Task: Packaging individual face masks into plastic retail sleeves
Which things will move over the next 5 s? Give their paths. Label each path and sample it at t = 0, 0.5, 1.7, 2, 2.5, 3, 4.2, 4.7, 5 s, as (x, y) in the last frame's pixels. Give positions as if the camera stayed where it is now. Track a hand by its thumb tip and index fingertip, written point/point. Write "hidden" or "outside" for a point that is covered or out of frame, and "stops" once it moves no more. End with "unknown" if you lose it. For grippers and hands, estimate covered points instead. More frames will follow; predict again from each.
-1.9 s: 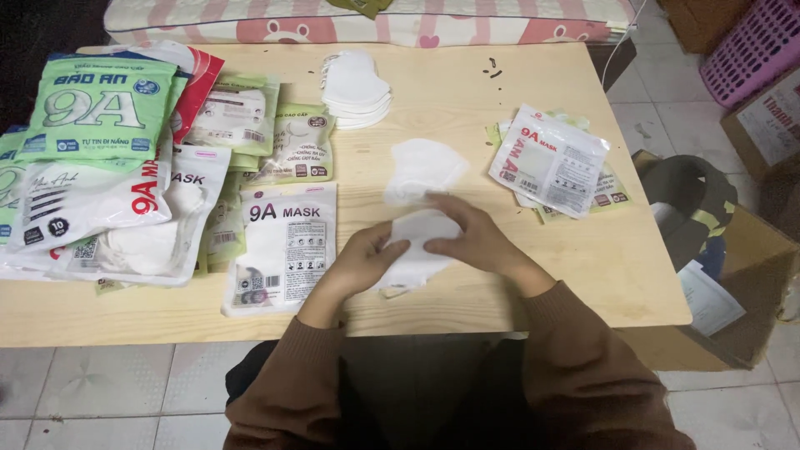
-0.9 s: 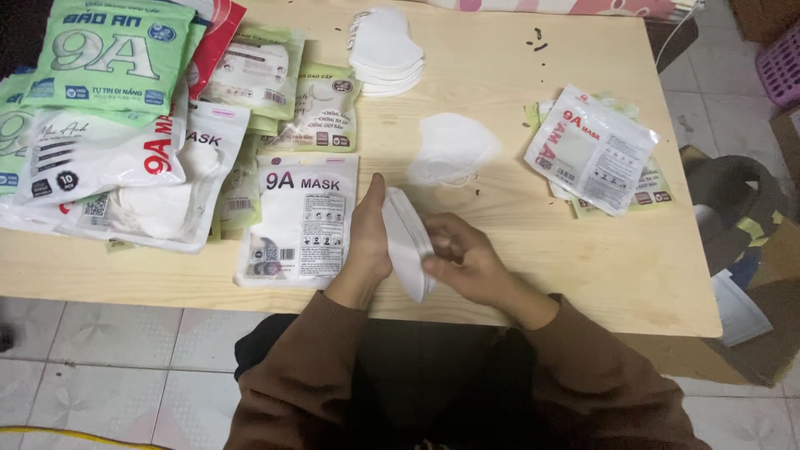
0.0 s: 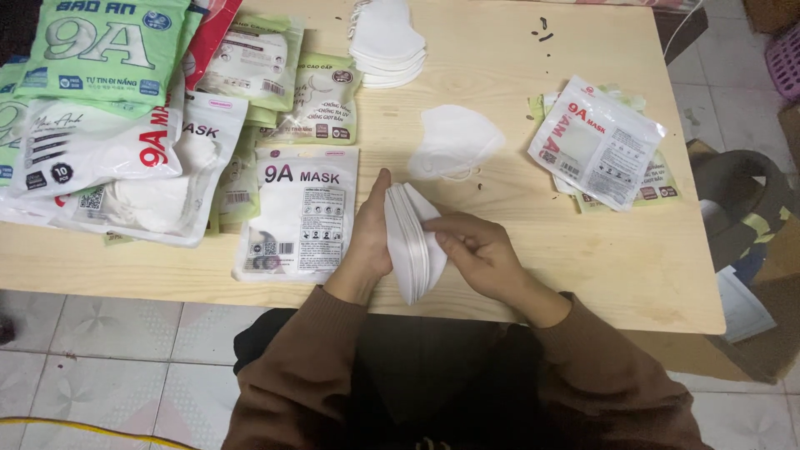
right hand: (439, 234)/(424, 222) (429, 233)/(421, 206) (426, 255)/(420, 222) (430, 244)/(417, 222) (426, 249)/(418, 221) (421, 254)/(416, 220) (434, 240)/(421, 214) (422, 250)/(413, 220) (427, 245)/(416, 213)

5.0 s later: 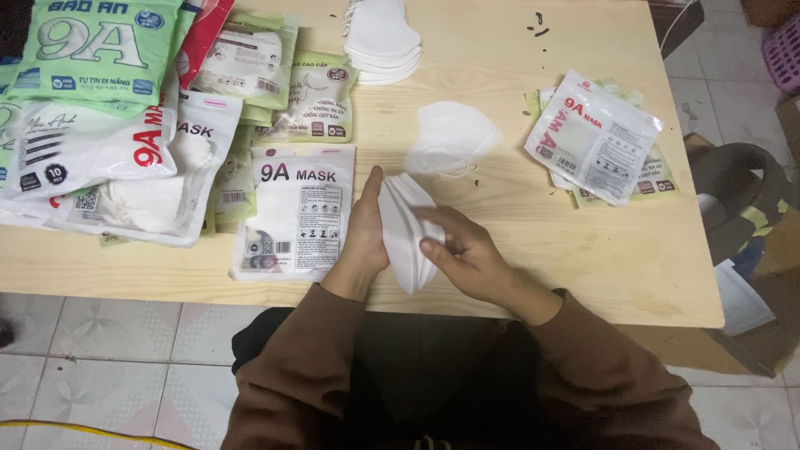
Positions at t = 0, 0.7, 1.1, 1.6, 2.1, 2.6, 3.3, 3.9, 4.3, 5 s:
stack of white face masks: (410, 233) (409, 231) (411, 229) (449, 188) (441, 194) (364, 148) (321, 137) (446, 198) (544, 168) (564, 182)
clear sleeve with red 9A MASK lettering: (592, 136) (592, 136) (592, 136) (592, 136) (592, 136) (598, 135) (462, 190) (475, 172) (471, 179) (434, 179)
left hand: (382, 168)/(408, 189) (377, 171)/(405, 185) (373, 167)/(393, 181) (427, 199)/(447, 201) (431, 221)/(426, 194) (381, 163)/(369, 146) (341, 151)/(329, 132) (447, 205)/(425, 170) (469, 223)/(450, 183) (476, 231)/(471, 192)
right hand: (424, 243)/(412, 211) (427, 242)/(414, 213) (418, 239)/(427, 183) (481, 203)/(490, 169) (466, 221)/(471, 201) (536, 172)/(556, 148) (461, 169)/(477, 131) (469, 200)/(468, 187) (563, 188)/(568, 174) (582, 198)/(589, 178)

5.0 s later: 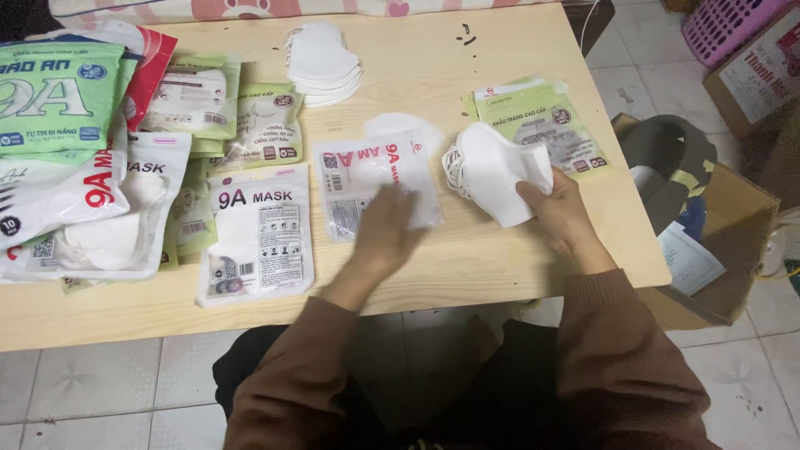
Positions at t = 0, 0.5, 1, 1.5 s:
stack of white face masks: (501, 172) (493, 181) (494, 184) (442, 223)
clear sleeve with red 9A MASK lettering: (378, 185) (368, 184) (364, 195) (368, 197)
left hand: (426, 228)/(415, 193) (435, 237)/(411, 233) (392, 235)/(389, 218) (398, 226)/(396, 220)
right hand: (519, 185)/(523, 166) (513, 190)/(516, 170) (517, 191)/(517, 170) (474, 224)/(461, 202)

